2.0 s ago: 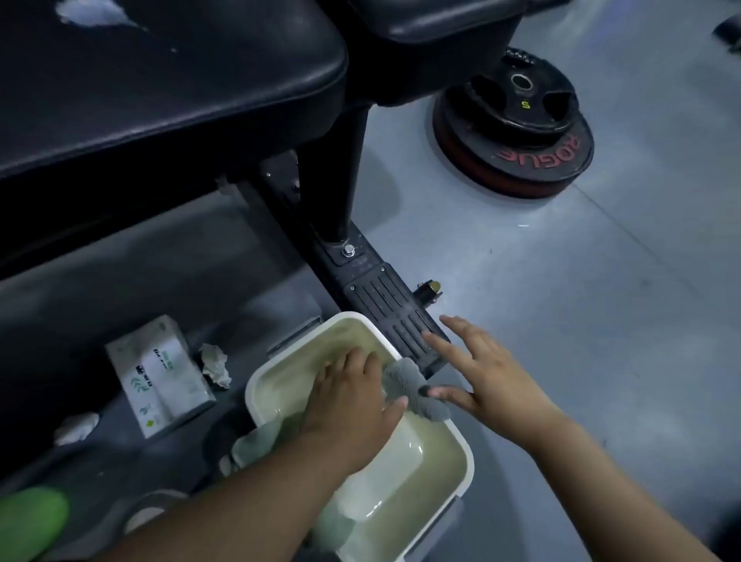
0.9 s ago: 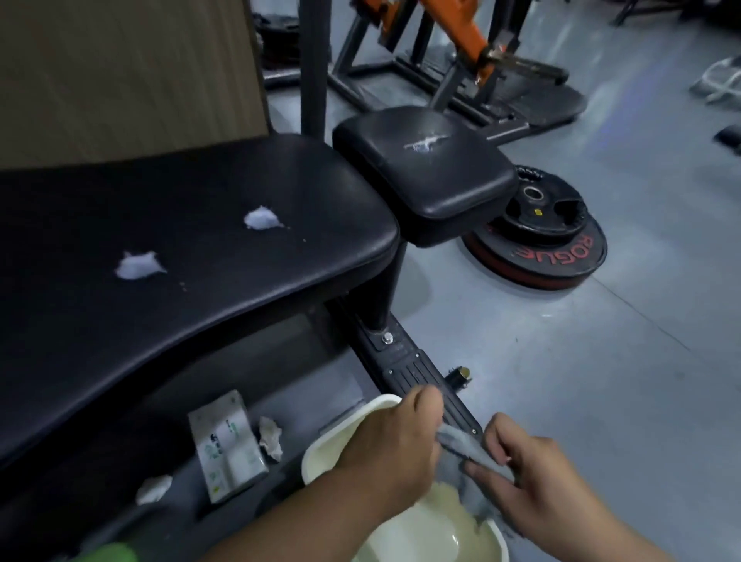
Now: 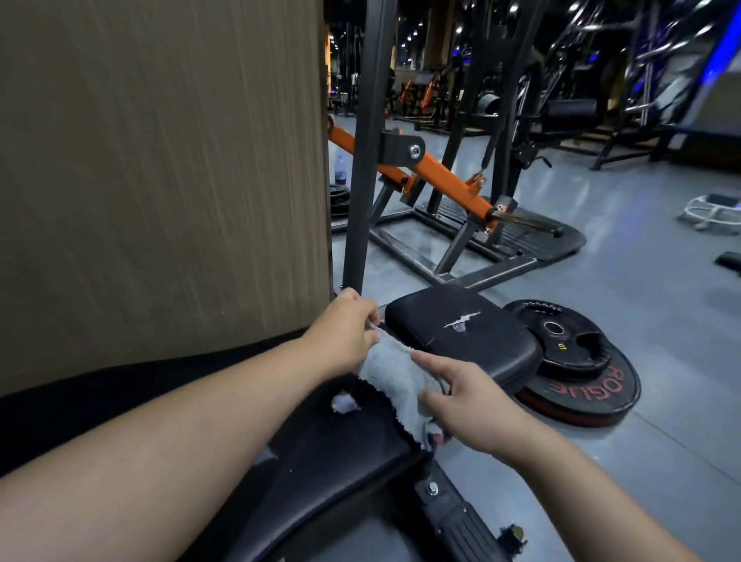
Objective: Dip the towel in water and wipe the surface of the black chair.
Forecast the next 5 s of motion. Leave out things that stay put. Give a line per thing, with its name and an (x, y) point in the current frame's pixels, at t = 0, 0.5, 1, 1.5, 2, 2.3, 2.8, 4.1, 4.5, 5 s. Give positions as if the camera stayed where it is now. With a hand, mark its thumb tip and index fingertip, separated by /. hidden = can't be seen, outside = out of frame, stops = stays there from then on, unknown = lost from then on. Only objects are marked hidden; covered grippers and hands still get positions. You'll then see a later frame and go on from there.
light grey-blue towel: (396, 377) (385, 379) (392, 365) (438, 343) (424, 326) (403, 317) (452, 305) (421, 334) (489, 328) (423, 334)
left hand: (379, 330)/(378, 323) (396, 426)/(338, 342) (395, 435)/(334, 347) (421, 408)/(366, 332) (436, 418)/(379, 334) stops
right hand: (431, 399)/(403, 356) (387, 380)/(368, 352) (414, 390)/(397, 358) (448, 373)/(438, 339) (418, 353)/(424, 320) (402, 321)/(407, 297) (455, 323)/(458, 299) (416, 306)/(419, 286) (490, 327)/(491, 302) (436, 362)/(428, 323)

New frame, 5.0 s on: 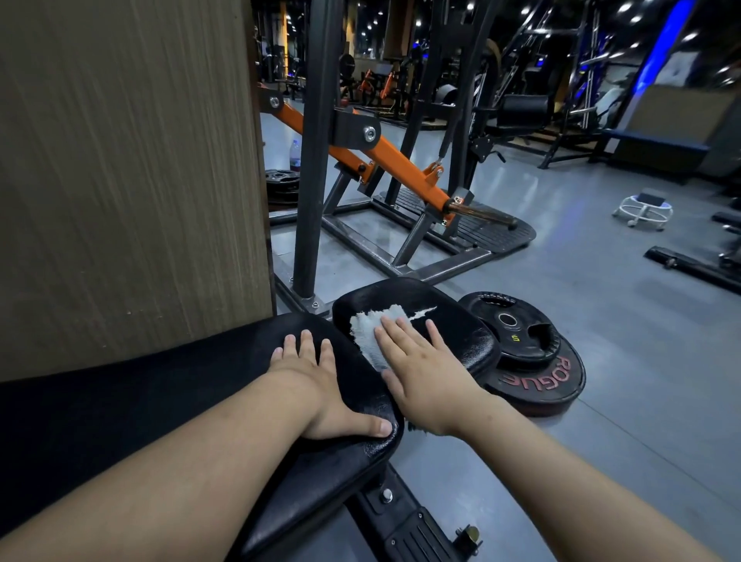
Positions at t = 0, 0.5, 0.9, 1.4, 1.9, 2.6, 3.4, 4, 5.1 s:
light grey-blue towel: (373, 334) (457, 347) (450, 322) (428, 289) (395, 304) (346, 327) (451, 350) (469, 335) (441, 346)
right hand: (387, 366)/(379, 320) (459, 359)/(460, 327) (446, 339)/(458, 311) (410, 298)/(431, 289) (340, 285)/(346, 291) (341, 311)/(332, 287) (475, 371)/(470, 338) (452, 361)/(436, 334) (451, 400)/(434, 324)

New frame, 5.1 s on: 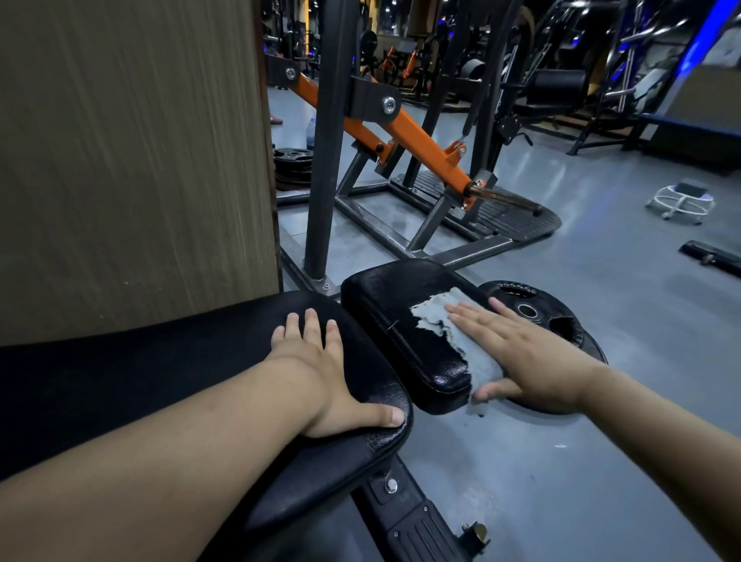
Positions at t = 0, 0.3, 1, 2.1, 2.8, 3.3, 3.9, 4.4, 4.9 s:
light grey-blue towel: (459, 334) (453, 330) (364, 338) (277, 311) (234, 449) (199, 326) (149, 506) (132, 380) (111, 383)
left hand: (401, 416)/(331, 317) (401, 415)/(331, 316) (320, 423)/(271, 317) (250, 504)/(228, 362) outside/(71, 380) outside/(71, 394) outside/(63, 399) outside/(68, 400) outside/(47, 393)
right hand: (467, 393)/(452, 309) (463, 391)/(453, 309) (345, 309)/(337, 323) (277, 322)/(282, 278) (216, 516)/(242, 395) (191, 341)/(203, 298) outside/(153, 455) (125, 411)/(124, 357) (105, 412)/(113, 346)

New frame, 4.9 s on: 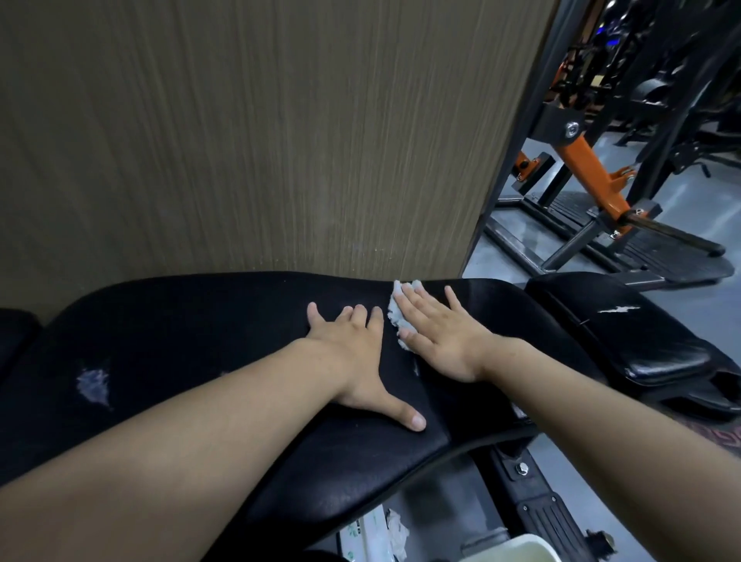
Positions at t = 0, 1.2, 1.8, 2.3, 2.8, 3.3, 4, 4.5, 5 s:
light grey-blue towel: (402, 311) (357, 299) (327, 425) (293, 315) (284, 302) (236, 442) (240, 328) (222, 313) (128, 485)
left hand: (424, 422)/(378, 306) (299, 450)/(276, 322) (288, 450)/(260, 323) (216, 467)/(215, 325) (215, 468)/(214, 326) (208, 467)/(207, 334) (85, 480)/(101, 327) (84, 480)/(105, 333) (57, 491)/(78, 345)
right hand: (404, 326)/(400, 288) (359, 308)/(356, 274) (317, 470)/(332, 386) (286, 333)/(298, 288) (277, 320)/(286, 279) (229, 490)/(236, 400) (238, 347)/(232, 299) (217, 339)/(222, 290) (129, 529)/(121, 419)

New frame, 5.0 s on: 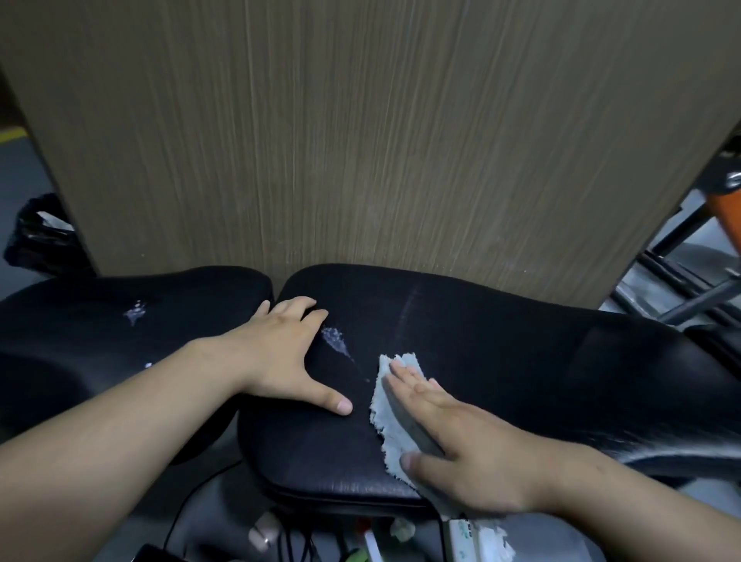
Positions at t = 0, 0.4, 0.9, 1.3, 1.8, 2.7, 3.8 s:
light grey-blue towel: (397, 417) (404, 355) (393, 295) (356, 385) (310, 377) (296, 398) (318, 307)
left hand: (349, 408)/(325, 306) (331, 407)/(306, 304) (329, 409)/(308, 305) (308, 406)/(281, 313) (275, 414)/(255, 327) (273, 408)/(260, 321) (249, 429)/(254, 313)
right hand: (404, 450)/(386, 366) (397, 367)/(396, 311) (387, 297)/(395, 266) (350, 404)/(351, 339) (301, 384)/(306, 322) (291, 430)/(298, 352) (306, 316)/(324, 277)

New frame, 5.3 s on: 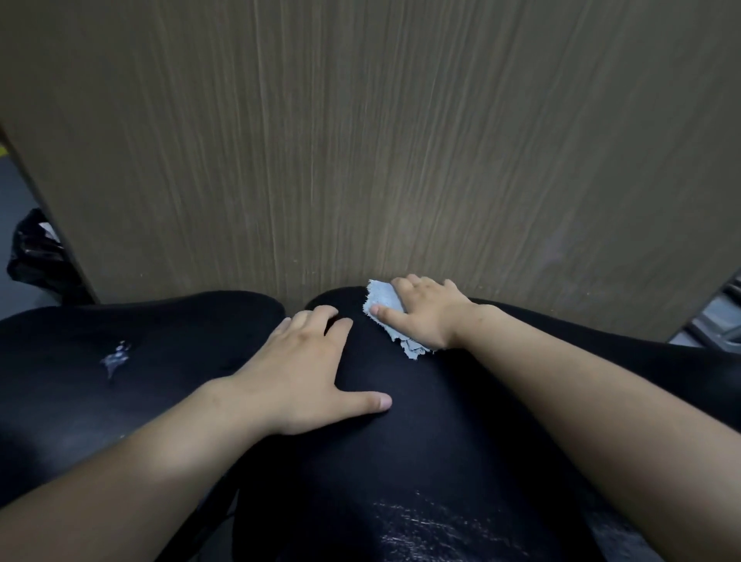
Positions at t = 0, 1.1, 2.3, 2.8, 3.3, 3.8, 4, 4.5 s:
light grey-blue towel: (388, 313) (625, 362) outside outside outside outside outside outside
left hand: (391, 398)/(352, 317) (691, 455)/(615, 379) outside/(704, 412) outside/(706, 415) outside/(704, 414) outside/(692, 401) (713, 498)/(628, 411) (577, 536)/(507, 435)
right hand: (374, 305)/(396, 290) (619, 357)/(616, 344) outside outside outside outside outside outside/(649, 490)

